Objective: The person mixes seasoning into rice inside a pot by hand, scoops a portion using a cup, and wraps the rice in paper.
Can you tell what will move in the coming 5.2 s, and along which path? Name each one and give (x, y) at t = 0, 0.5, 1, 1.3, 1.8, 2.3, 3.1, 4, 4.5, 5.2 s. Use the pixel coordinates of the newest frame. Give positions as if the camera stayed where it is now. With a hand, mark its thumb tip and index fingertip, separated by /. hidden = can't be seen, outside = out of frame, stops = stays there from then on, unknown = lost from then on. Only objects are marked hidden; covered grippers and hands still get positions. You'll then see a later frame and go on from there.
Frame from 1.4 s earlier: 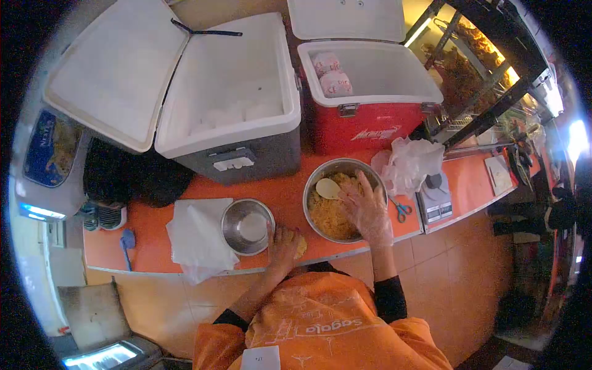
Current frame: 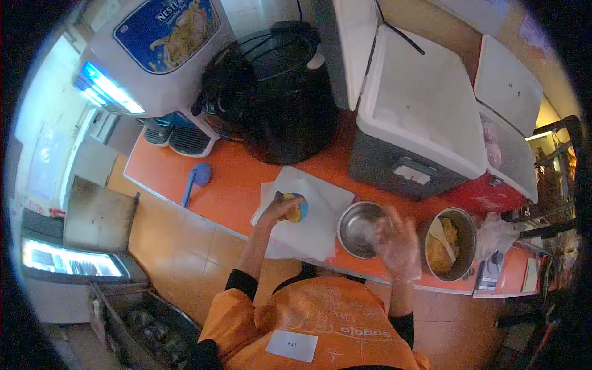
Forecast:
small teal cup: (296, 208) (294, 211) (277, 215) (280, 216) (282, 219) (318, 218) (401, 258) stops
left hand: (304, 202)/(288, 197) (310, 219)/(282, 193) (275, 262)/(274, 241) (272, 256)/(275, 242) (269, 251)/(275, 242) (270, 253)/(275, 246) (278, 256)/(280, 252) (264, 246)/(268, 243) (258, 210)/(261, 214) (251, 223)/(253, 227)
right hand: (415, 220)/(393, 209) (311, 197)/(290, 193) (275, 217)/(279, 200) (277, 221)/(281, 205) (278, 224)/(279, 207) (314, 225)/(325, 210) (400, 263)/(410, 264) (319, 252)/(321, 243) (313, 242)/(321, 235) (276, 241)/(280, 228)

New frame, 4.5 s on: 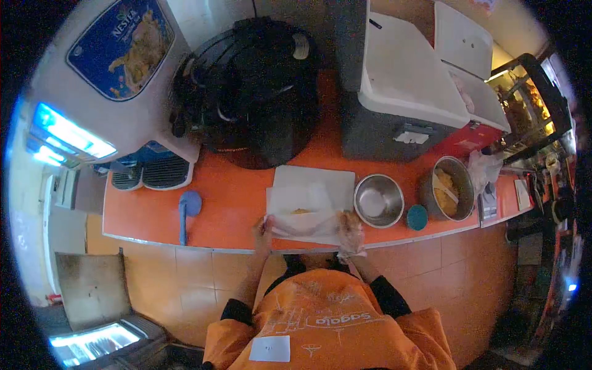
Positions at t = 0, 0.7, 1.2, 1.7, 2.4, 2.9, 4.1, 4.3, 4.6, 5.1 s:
left hand: (272, 219)/(274, 222) (265, 235)/(268, 239) (279, 209)/(281, 201) (299, 218)/(302, 213) (300, 242)/(303, 225) (285, 241)/(284, 232) (298, 241)/(292, 225) (288, 223)/(295, 219) (301, 222)/(289, 213) (288, 208)/(298, 207)
right hand: (336, 230)/(341, 220) (302, 243)/(301, 228) (304, 243)/(301, 224) (306, 245)/(300, 227) (335, 223)/(333, 208) (315, 243)/(309, 236) (314, 238)/(315, 223) (314, 236)/(315, 221) (310, 237)/(305, 219) (308, 237)/(305, 217)

